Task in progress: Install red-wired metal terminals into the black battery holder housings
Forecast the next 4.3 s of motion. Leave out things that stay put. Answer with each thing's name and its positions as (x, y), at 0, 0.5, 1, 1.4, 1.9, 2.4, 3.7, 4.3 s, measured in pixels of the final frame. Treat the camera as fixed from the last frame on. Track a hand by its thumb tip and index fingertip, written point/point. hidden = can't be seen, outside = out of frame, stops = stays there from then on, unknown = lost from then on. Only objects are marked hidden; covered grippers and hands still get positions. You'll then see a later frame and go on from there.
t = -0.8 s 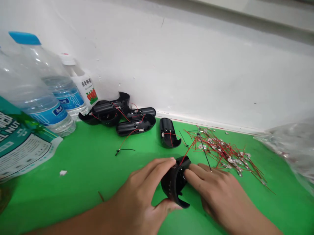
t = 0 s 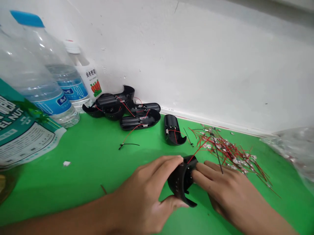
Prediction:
black battery holder housing: (183, 181) (181, 181) (178, 171) (179, 173) (179, 174) (177, 171) (188, 178) (191, 179)
red-wired metal terminal: hidden hidden hidden hidden hidden hidden (186, 187) (197, 176)
left hand: (182, 196)/(185, 160) (179, 194)/(186, 163) (179, 188)/(178, 155) (180, 191)/(180, 155) (180, 188)/(182, 158) (178, 190)/(179, 155) (181, 204)/(190, 178) (174, 177)/(177, 185)
right hand: (217, 188)/(197, 190) (212, 183)/(193, 184) (210, 178)/(193, 179) (214, 182)/(197, 183) (210, 177)/(193, 183) (208, 178)/(193, 179) (195, 187)/(193, 195) (199, 186)/(195, 189)

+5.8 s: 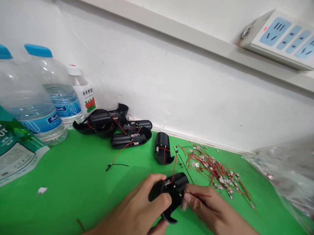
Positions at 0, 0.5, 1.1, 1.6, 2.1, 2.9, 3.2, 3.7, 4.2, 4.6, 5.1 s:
black battery holder housing: (172, 195) (170, 200) (171, 200) (171, 201) (166, 189) (165, 188) (165, 190) (165, 191) (163, 188) (165, 188) (166, 189)
red-wired metal terminal: (192, 195) (192, 200) hidden hidden hidden (178, 182) (173, 185) (165, 190) (158, 193) stops
left hand: (148, 219)/(171, 205) (150, 219)/(169, 185) (163, 213)/(171, 185) (164, 222)/(171, 200) (160, 210)/(163, 183) (156, 209)/(160, 184) (155, 211)/(160, 185) (155, 213)/(160, 185) (158, 208)/(156, 183) (161, 212)/(157, 182) (162, 215)/(157, 184)
right hand: (188, 198)/(179, 194) (185, 198)/(178, 208) (188, 201)/(179, 209) (189, 199)/(180, 207) (176, 187)/(177, 196) (176, 188)/(176, 198) (174, 187)/(174, 198) (181, 196)/(172, 202) (179, 204)/(172, 195) (185, 204)/(174, 195) (182, 206)/(172, 194)

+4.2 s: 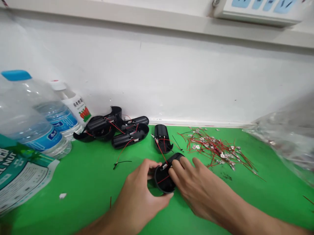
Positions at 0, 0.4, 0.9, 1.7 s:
red-wired metal terminal: (164, 179) (166, 179) (166, 179) (166, 171)
left hand: (165, 190)/(159, 171) (168, 193)/(160, 169) (169, 195)/(160, 171) (162, 186)/(156, 163)
right hand: (184, 184)/(177, 178) (190, 182)/(179, 178) (187, 185)/(177, 177) (182, 179)/(182, 173)

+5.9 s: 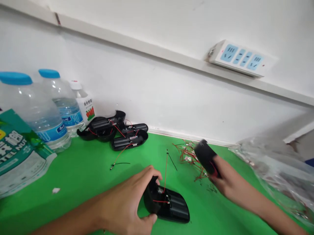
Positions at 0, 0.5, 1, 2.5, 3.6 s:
black battery holder housing: (168, 203) (165, 205) (168, 208) (170, 207) (114, 129)
black battery holder housing: (207, 159) (190, 209) (190, 215) (195, 212) (153, 148)
left hand: (148, 220)/(161, 186) (155, 227)/(168, 186) outside/(166, 194) outside/(166, 188) (124, 131)/(112, 117)
right hand: (206, 173)/(196, 150) (203, 227)/(178, 190) (205, 227)/(177, 195) outside/(183, 189) (153, 163)/(160, 139)

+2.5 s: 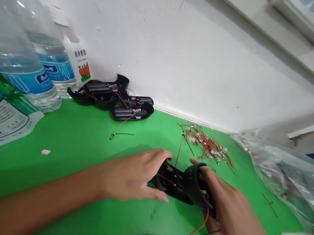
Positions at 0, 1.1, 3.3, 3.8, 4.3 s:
black battery holder housing: (173, 181) (113, 94) (90, 116) stops
black battery holder housing: (199, 187) (160, 123) (163, 124) stops
left hand: (167, 206)/(171, 163) (129, 97)/(113, 77) (146, 165)/(150, 167) (146, 162)/(153, 167) (152, 165)/(165, 163)
right hand: (212, 208)/(190, 166) (158, 138)/(167, 115) unknown

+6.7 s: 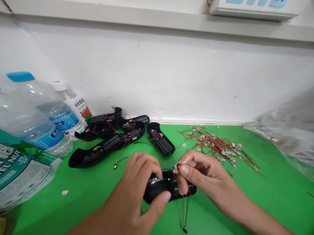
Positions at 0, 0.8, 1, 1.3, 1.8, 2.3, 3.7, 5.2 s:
black battery holder housing: (168, 186) (166, 186) (167, 184) (169, 183) (170, 191) (169, 191) (166, 169) (168, 177)
red-wired metal terminal: (176, 170) (178, 180) (180, 185) (178, 184) hidden hidden hidden hidden
red-wired metal terminal: hidden hidden hidden hidden hidden hidden (190, 148) (187, 172)
left hand: (160, 188)/(163, 184) (163, 202)/(167, 171) (156, 199)/(163, 172) (156, 200)/(165, 164) (160, 212)/(170, 178) (166, 195)/(170, 178) (160, 183)/(157, 163) (162, 190)/(162, 169)
right hand: (178, 168)/(181, 179) (178, 180)/(183, 196) (184, 182)/(180, 190) (183, 186)/(178, 194) (185, 187)/(175, 193) (185, 184)/(179, 201) (190, 147)/(188, 146) (174, 174)/(180, 188)

